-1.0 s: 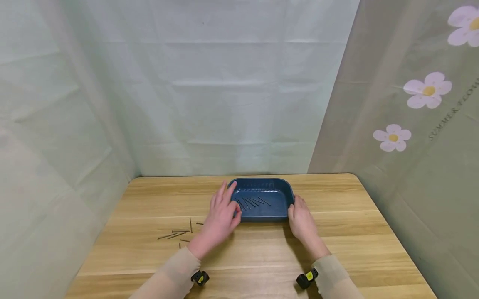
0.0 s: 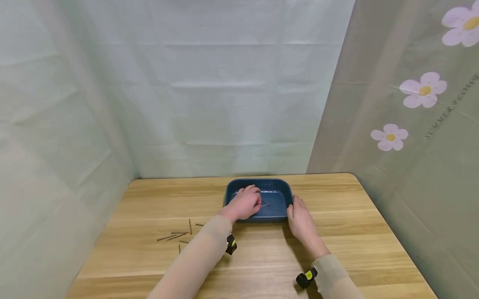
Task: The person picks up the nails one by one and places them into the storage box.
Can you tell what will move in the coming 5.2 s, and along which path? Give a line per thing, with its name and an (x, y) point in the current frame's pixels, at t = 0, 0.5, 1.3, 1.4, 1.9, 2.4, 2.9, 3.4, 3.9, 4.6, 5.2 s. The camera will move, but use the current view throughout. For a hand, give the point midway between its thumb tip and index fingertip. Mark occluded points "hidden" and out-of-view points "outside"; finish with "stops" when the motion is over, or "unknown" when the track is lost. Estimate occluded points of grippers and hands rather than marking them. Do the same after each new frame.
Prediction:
dark metal nail: (180, 250) (180, 250) (180, 250) (180, 250) (180, 250) (180, 250) (182, 257) (183, 256) (201, 242) (237, 217) hidden
left hand: (250, 208) (253, 210) (257, 209) (258, 209) (226, 220) (174, 253) (171, 258) (173, 257) (190, 245) (227, 218) (248, 211)

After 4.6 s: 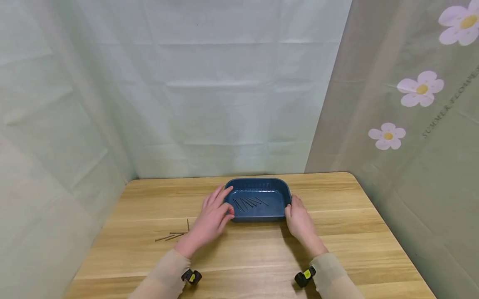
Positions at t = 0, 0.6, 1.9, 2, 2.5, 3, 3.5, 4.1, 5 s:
dark metal nail: (234, 217) hidden (259, 211) stops
left hand: (224, 217) (245, 210) (252, 208) (253, 207) (245, 206) (214, 215) (184, 229) (178, 244) (179, 246)

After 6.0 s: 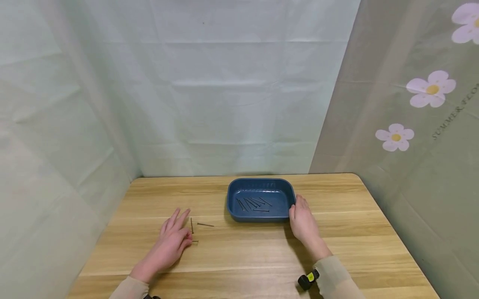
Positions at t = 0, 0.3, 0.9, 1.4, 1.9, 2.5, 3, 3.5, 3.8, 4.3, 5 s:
dark metal nail: (193, 241) (199, 233) (223, 220) (246, 210) hidden hidden hidden (266, 208) stops
left hand: (183, 243) (188, 236) (213, 222) (235, 213) (247, 211) (255, 208) (256, 206) stops

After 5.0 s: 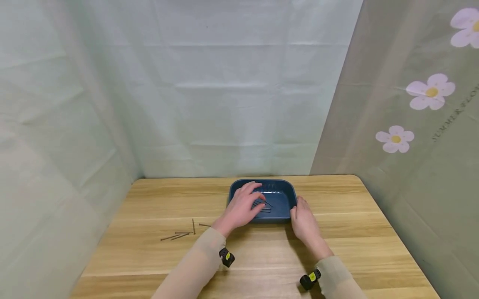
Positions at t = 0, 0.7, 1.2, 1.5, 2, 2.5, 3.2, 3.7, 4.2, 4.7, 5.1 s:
dark metal nail: (169, 238) (169, 238) (169, 238) (169, 238) (171, 237) (171, 237) (168, 238) (179, 226) (214, 219) (254, 210) (257, 212)
left hand: (256, 205) (212, 225) (168, 238) (157, 241) (158, 240) (157, 241) (153, 242) (166, 231) (202, 223) (241, 213) (249, 211)

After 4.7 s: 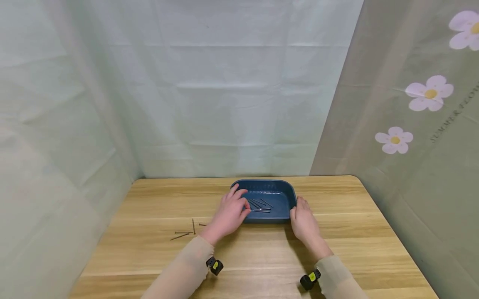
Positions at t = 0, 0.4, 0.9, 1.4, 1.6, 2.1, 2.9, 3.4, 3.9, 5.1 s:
dark metal nail: (254, 210) (257, 211) (260, 213) stops
left hand: (240, 212) (248, 211) (251, 212) (252, 210) (253, 209) (253, 208) (203, 226) (175, 237) (167, 241) (169, 242)

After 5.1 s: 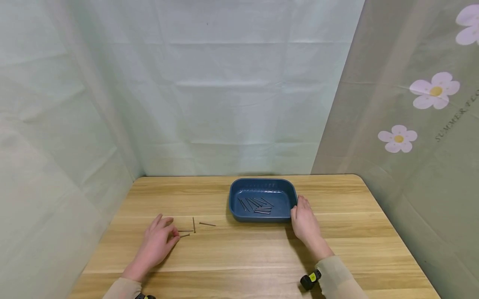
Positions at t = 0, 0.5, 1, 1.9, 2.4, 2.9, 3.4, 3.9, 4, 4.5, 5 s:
dark metal nail: (182, 236) (182, 237) (182, 231) (214, 220) (242, 207) hidden hidden hidden hidden (275, 204) (275, 204)
left hand: (169, 240) (168, 240) (169, 237) (202, 224) (229, 210) (243, 198) (252, 194) (264, 197) (264, 196) (265, 196) (259, 198)

